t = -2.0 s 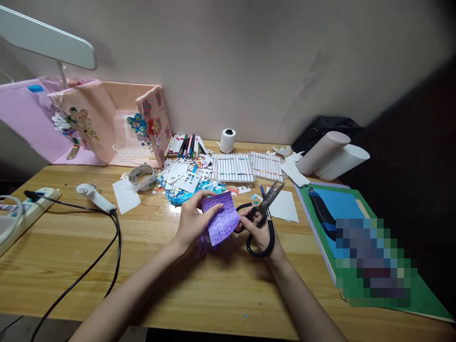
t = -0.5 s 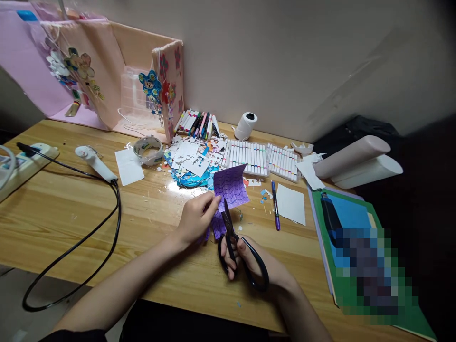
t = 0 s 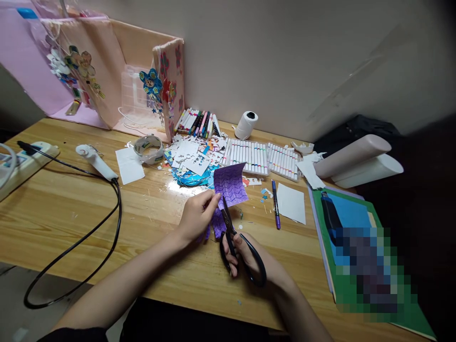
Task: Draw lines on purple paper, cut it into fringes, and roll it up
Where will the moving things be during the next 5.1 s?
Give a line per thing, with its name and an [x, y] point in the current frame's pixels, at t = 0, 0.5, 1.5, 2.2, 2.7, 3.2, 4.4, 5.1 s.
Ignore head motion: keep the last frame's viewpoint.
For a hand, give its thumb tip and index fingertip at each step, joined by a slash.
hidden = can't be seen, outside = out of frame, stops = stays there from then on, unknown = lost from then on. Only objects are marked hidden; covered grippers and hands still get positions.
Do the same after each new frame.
purple patterned paper square: [230, 185] [229, 185] [235, 193] [230, 192] [232, 197] [235, 199] [233, 206] [233, 206]
right hand: [234, 235]/[225, 254] [227, 232]/[221, 250] stops

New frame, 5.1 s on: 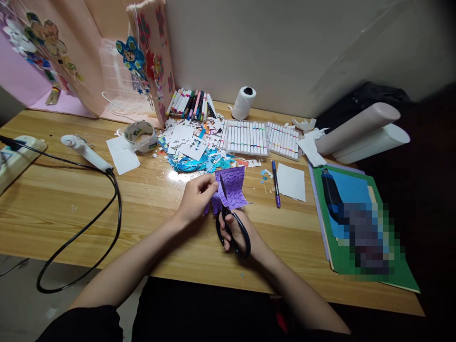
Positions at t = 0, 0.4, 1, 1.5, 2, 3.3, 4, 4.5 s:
purple patterned paper square: [232, 188] [231, 189] [229, 183] [231, 189] [240, 177] [221, 161] [230, 170] [228, 170]
black-handled scissors: [225, 208] [228, 207] [228, 207] [268, 189] [281, 185] [231, 212] [230, 209] [228, 208]
left hand: [219, 183]/[210, 193] [222, 185]/[213, 195] [215, 178]/[211, 187] [218, 179]/[212, 188] [230, 188]/[221, 186] [218, 175]/[209, 183] [225, 181]/[216, 189] [226, 181]/[215, 188]
right hand: [227, 215]/[220, 229] [230, 213]/[221, 227] [241, 223]/[221, 229] [243, 195]/[247, 196] [252, 185]/[257, 189] [241, 213]/[222, 233] [237, 210]/[221, 230] [232, 211]/[224, 228]

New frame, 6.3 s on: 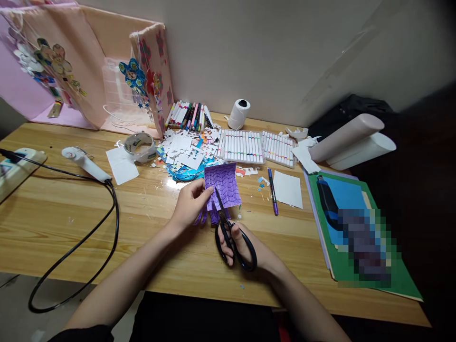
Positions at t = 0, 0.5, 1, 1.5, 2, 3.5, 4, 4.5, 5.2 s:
purple patterned paper square: [222, 186] [221, 187] [225, 189] [228, 193] [228, 195] [226, 197] [215, 186] [228, 195] [214, 171]
black-handled scissors: [223, 219] [221, 218] [222, 217] [222, 217] [226, 215] [232, 213] [248, 204] [266, 198] [252, 197]
left hand: [215, 187]/[206, 197] [215, 187]/[207, 196] [219, 190]/[212, 199] [222, 194]/[215, 203] [224, 197]/[218, 205] [229, 205]/[225, 211] [213, 187]/[218, 189] [220, 194]/[219, 197] [215, 186]/[211, 190]
right hand: [235, 227]/[220, 242] [226, 228]/[217, 242] [225, 227]/[217, 239] [228, 224]/[215, 235] [229, 222]/[219, 234] [234, 219]/[224, 231] [249, 206]/[232, 219] [239, 201]/[244, 201] [249, 197]/[234, 210]

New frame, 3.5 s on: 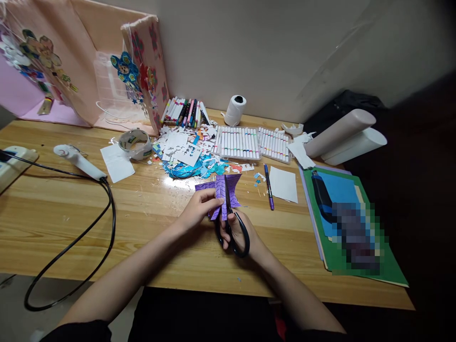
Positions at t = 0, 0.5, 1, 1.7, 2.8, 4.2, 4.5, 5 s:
purple patterned paper square: [222, 193] [211, 181] [225, 191] [210, 167] [215, 170] [217, 183] [215, 182] [219, 186]
black-handled scissors: [229, 208] [244, 199] [262, 193] [248, 192] [224, 212] stops
left hand: [226, 200]/[221, 207] [209, 182]/[214, 185] [217, 189]/[215, 193] [212, 182]/[207, 186] [215, 185]/[210, 192] [216, 186]/[211, 189] [216, 186]/[208, 190] [218, 191]/[212, 194]
right hand: [230, 214]/[221, 226] [245, 201]/[229, 214] [235, 196]/[241, 196] [245, 192]/[231, 205] [222, 220]/[220, 233] [228, 223]/[216, 235] [219, 222]/[219, 234] [220, 220]/[218, 231]

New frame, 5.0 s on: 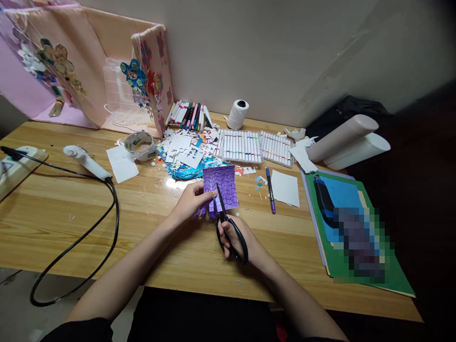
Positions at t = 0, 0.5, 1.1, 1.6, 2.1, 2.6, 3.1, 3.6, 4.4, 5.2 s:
purple patterned paper square: [221, 188] [225, 193] [221, 194] [220, 197] [221, 200] [211, 188] [228, 191] [212, 174] stops
black-handled scissors: [224, 212] [227, 214] [225, 215] [225, 215] [226, 213] [233, 207] [271, 193] [258, 191] [226, 214] [223, 214]
left hand: [220, 193]/[214, 196] [225, 199]/[222, 199] [214, 184]/[212, 186] [217, 189]/[213, 191] [219, 193]/[218, 193] [207, 179]/[206, 180] [225, 195]/[222, 195] [218, 186]/[211, 193] stops
right hand: [222, 221]/[219, 233] [230, 221]/[220, 234] [225, 224]/[221, 235] [224, 224]/[220, 235] [223, 224]/[221, 234] [242, 215]/[223, 223] [239, 197]/[247, 200] [249, 194]/[238, 208] [234, 220]/[222, 238] [228, 223]/[221, 237]

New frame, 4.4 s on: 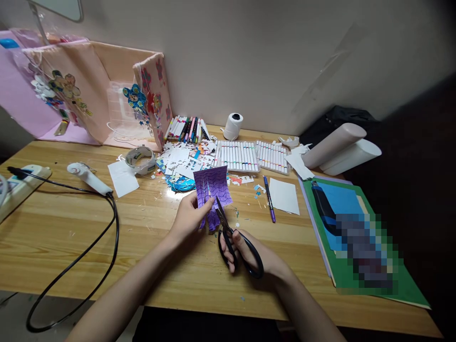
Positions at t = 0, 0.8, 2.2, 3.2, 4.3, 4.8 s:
purple patterned paper square: [212, 188] [211, 188] [213, 198] [218, 204] [219, 210] [219, 209]
left hand: [217, 198]/[211, 203] [216, 198]/[211, 204] [211, 194]/[209, 196] [217, 203]/[213, 206] [222, 210]/[218, 210] [221, 207]/[218, 207]
right hand: [234, 232]/[223, 251] [228, 235]/[222, 250] [223, 233]/[220, 247] [218, 232]/[217, 243] [226, 229]/[220, 244] [229, 230]/[219, 241]

